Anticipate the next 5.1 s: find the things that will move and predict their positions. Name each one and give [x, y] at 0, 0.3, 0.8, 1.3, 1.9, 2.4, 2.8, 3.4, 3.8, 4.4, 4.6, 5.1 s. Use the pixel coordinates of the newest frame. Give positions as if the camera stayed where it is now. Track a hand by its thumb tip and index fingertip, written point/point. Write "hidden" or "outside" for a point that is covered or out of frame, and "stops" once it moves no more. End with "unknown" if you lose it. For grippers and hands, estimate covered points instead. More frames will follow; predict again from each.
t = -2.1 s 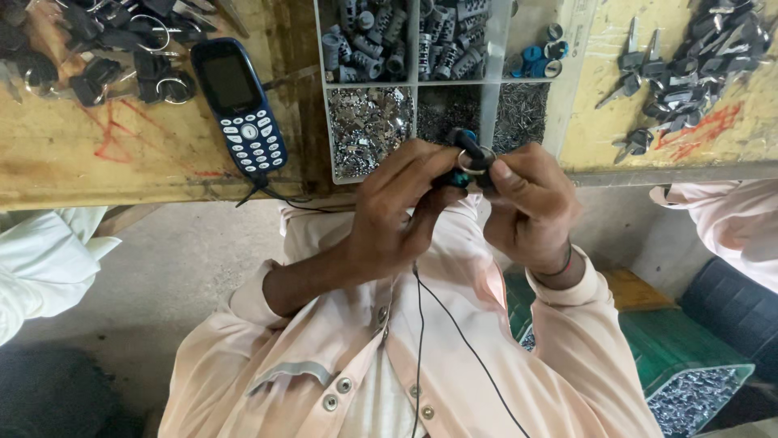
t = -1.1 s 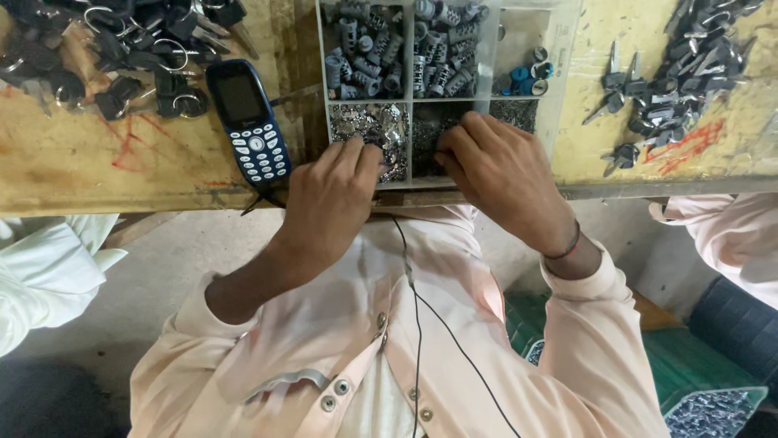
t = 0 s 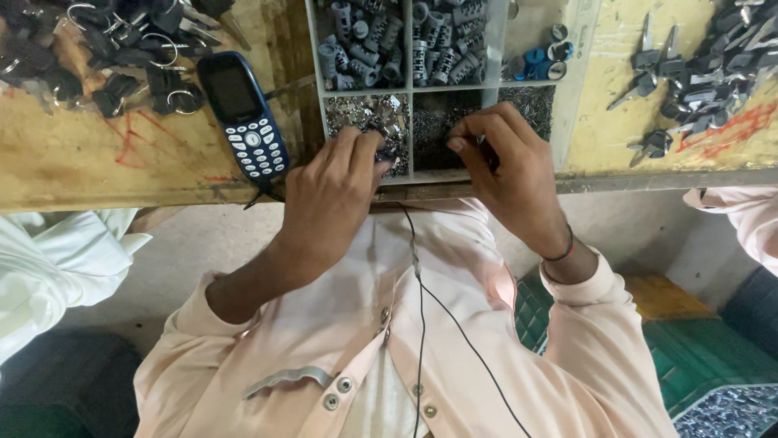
small shiny metal plate: hidden hidden [421, 159] [451, 154] [449, 165] [433, 151] [454, 162] [464, 164] [467, 175] [452, 174] [430, 158] [464, 158]
left hand: [386, 167]/[371, 150] [374, 162]/[363, 156] [412, 162]/[416, 154] [442, 163]/[447, 137] [439, 170]/[443, 152] [424, 157]/[425, 142] [444, 168]/[450, 149] [455, 168]/[460, 161] [453, 180]/[461, 171] [438, 180]/[447, 169] [420, 161]/[425, 153] [457, 165]/[456, 157]
right hand: [457, 143]/[464, 133] [469, 138]/[478, 129] [466, 160]/[462, 156] [475, 158]/[469, 160] [461, 164]/[455, 169] [466, 155]/[464, 156] [464, 162]/[458, 165] [489, 151]/[489, 139] [480, 167]/[477, 159] [533, 161]/[530, 142] [535, 143]/[545, 137] [512, 157]/[520, 146]

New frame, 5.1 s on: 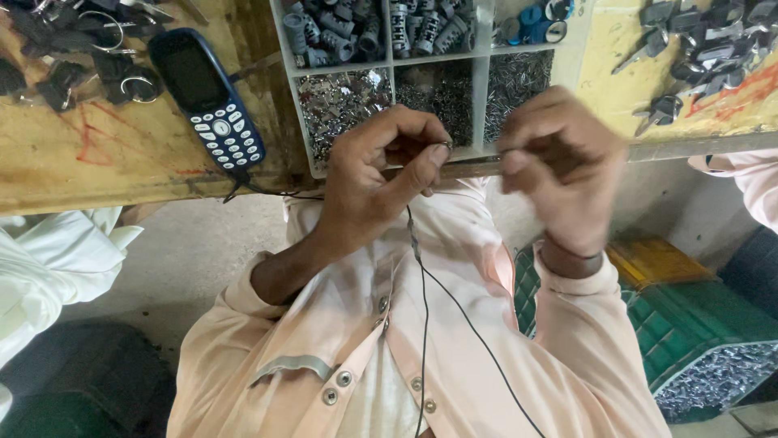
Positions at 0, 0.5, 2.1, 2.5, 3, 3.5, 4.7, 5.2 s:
grey lock cylinder: hidden hidden hidden [459, 137] [450, 152] [438, 156] [457, 161] [434, 152]
small shiny metal plate: [449, 145] [449, 162] [396, 164] [407, 161] [411, 163] hidden hidden hidden
left hand: [441, 153]/[440, 143] [436, 167]/[435, 153] [386, 166]/[393, 162] [391, 165]/[394, 158] [401, 171]/[398, 167] [409, 164]/[395, 162] [424, 179]/[420, 158] [418, 173]/[420, 164]
right hand: [502, 141]/[512, 129] [456, 168]/[469, 153] unknown

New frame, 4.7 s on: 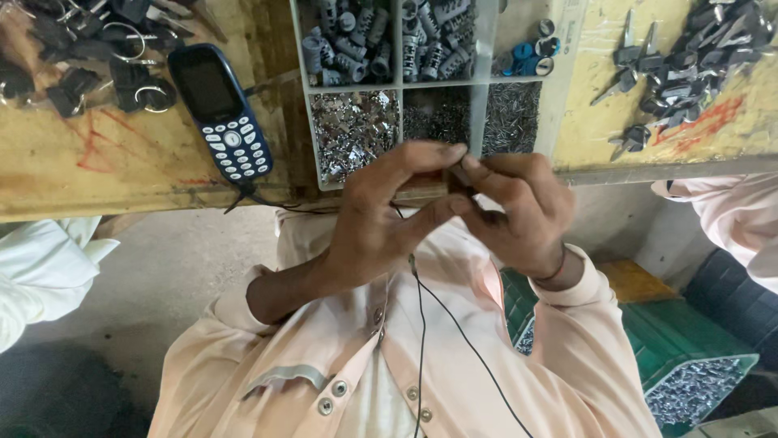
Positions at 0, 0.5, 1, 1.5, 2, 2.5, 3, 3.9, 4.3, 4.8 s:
pair of black keys on a ring: [626, 68] [626, 68] [626, 68] [626, 68] [639, 80] [610, 83] [584, 86] stops
grey lock cylinder: [459, 176] [438, 167] [457, 169] [446, 195] [439, 169] [510, 114] [599, 44] stops
blue lock cap: hidden hidden [467, 170] [459, 170] [451, 170] [519, 108] [607, 29] stops
small shiny metal plate: hidden hidden hidden hidden hidden hidden hidden [356, 148] [358, 148] [435, 178]
left hand: [445, 188]/[441, 169] [436, 183]/[442, 174] [444, 188]/[447, 175] [471, 200]/[492, 172] [461, 176]/[479, 154] [462, 213]/[465, 191] [375, 157]/[369, 140] [354, 159]/[353, 142] [358, 152]/[348, 145] [419, 181]/[426, 165]
right hand: [454, 171]/[466, 155] [526, 14]/outside [490, 160]/[485, 144] [485, 192]/[487, 153] [650, 58]/[648, 61] [487, 199]/[474, 176] [606, 98]/[610, 67] [444, 146]/[452, 134] [442, 143]/[451, 130] [447, 181]/[439, 181]

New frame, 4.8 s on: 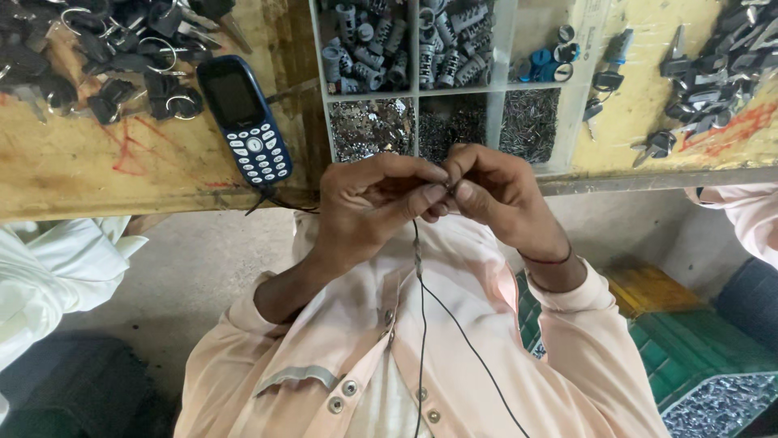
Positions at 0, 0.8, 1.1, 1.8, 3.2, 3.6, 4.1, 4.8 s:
small shiny metal plate: [447, 187] [458, 196] [456, 197] [463, 180] [468, 183] [447, 195] [428, 197] [451, 199]
left hand: [431, 191]/[438, 175] [450, 202]/[450, 189] [448, 204]/[450, 191] [457, 187]/[457, 176] [458, 188]/[458, 177] [440, 204]/[445, 194] [413, 199]/[423, 188] [436, 200]/[436, 193]
right hand: [459, 191]/[452, 190] [467, 192]/[486, 161] [467, 194]/[477, 160] [551, 131]/[561, 123] [475, 184]/[482, 178] [457, 195]/[458, 194] [425, 5]/outside [463, 183]/[465, 158]

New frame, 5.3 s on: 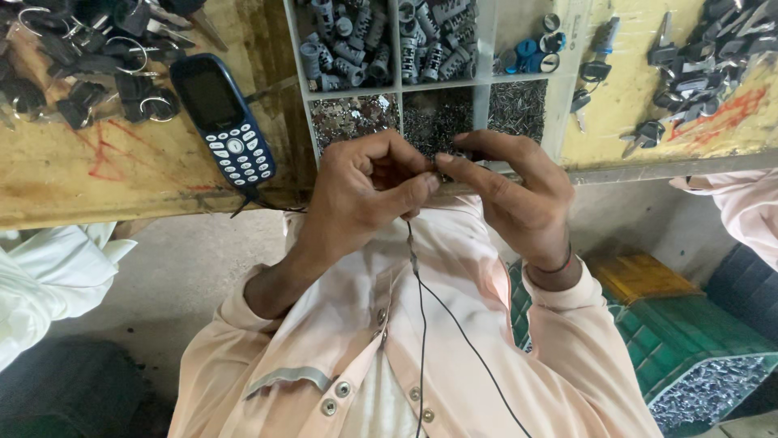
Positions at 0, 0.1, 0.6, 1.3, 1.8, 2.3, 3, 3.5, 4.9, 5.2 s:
pair of black keys on a ring: [588, 84] [588, 84] [588, 84] [588, 84] [588, 84] [588, 84] [588, 84] [588, 84] [448, 185] [457, 176]
grey lock cylinder: [604, 40] [604, 40] [604, 40] [604, 40] [604, 40] [604, 40] [604, 40] [604, 40] [442, 156] [440, 134]
blue lock cap: [613, 23] [613, 23] [613, 23] [613, 23] [613, 23] [613, 23] [613, 23] hidden hidden [436, 125]
grey lock cylinder: [442, 170] [440, 174] [449, 172] [456, 171] [450, 181] [445, 191] [453, 218] hidden hidden [445, 201]
blue lock cap: hidden hidden hidden [478, 160] [459, 177] [457, 193] [461, 217] hidden hidden [453, 203]
left hand: [431, 182]/[423, 177] [431, 185]/[420, 181] [450, 183]/[444, 157] [446, 192]/[447, 174] [454, 190]/[446, 187] [453, 202]/[460, 174] [452, 223]/[459, 215] [455, 201]/[464, 177] [456, 202]/[442, 189] [442, 216]/[433, 193]
right hand: [463, 176]/[446, 158] [464, 180]/[444, 163] [448, 184]/[449, 147] [488, 172]/[475, 143] [465, 180]/[465, 157] [479, 194]/[485, 141] [462, 224]/[470, 199] [457, 199]/[482, 187] [468, 190]/[491, 186] [444, 226]/[483, 164]

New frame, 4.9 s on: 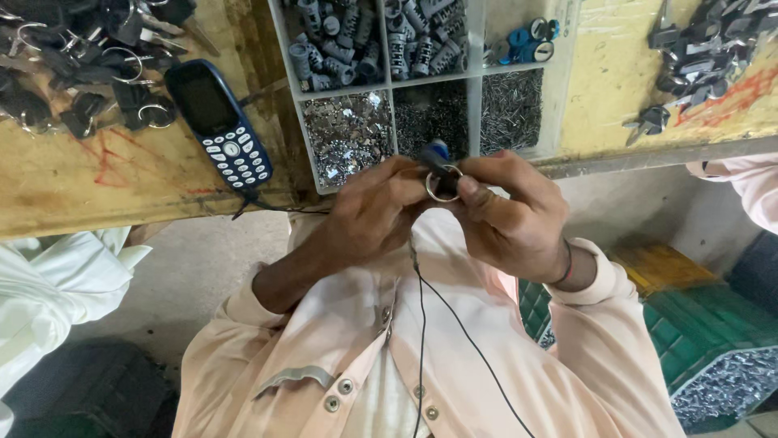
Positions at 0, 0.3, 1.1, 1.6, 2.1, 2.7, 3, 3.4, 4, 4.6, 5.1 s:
grey lock cylinder: [435, 151] [421, 134] hidden hidden hidden hidden hidden hidden hidden hidden hidden
small shiny metal plate: hidden hidden hidden [366, 161] [435, 172] [440, 179] [433, 178] [442, 178] [462, 175] [521, 165] [560, 154]
left hand: [443, 197]/[427, 184] [427, 211]/[419, 189] [347, 174]/[324, 176] [351, 178]/[357, 151] [422, 179]/[426, 159] [428, 185]/[428, 173] [425, 179]/[426, 167] [436, 182]/[434, 170] [445, 180]/[454, 166] [510, 166]/[514, 150] [549, 159]/[553, 153]
right hand: [455, 184]/[471, 179] [432, 221]/[464, 158] [420, 157]/[436, 145] [446, 142]/[441, 140] [445, 168]/[436, 167] [455, 174]/[456, 157] [514, 140]/[528, 127] [533, 114]/[542, 118] [473, 175]/[479, 170] [528, 156]/[524, 157] [607, 130]/[599, 115]

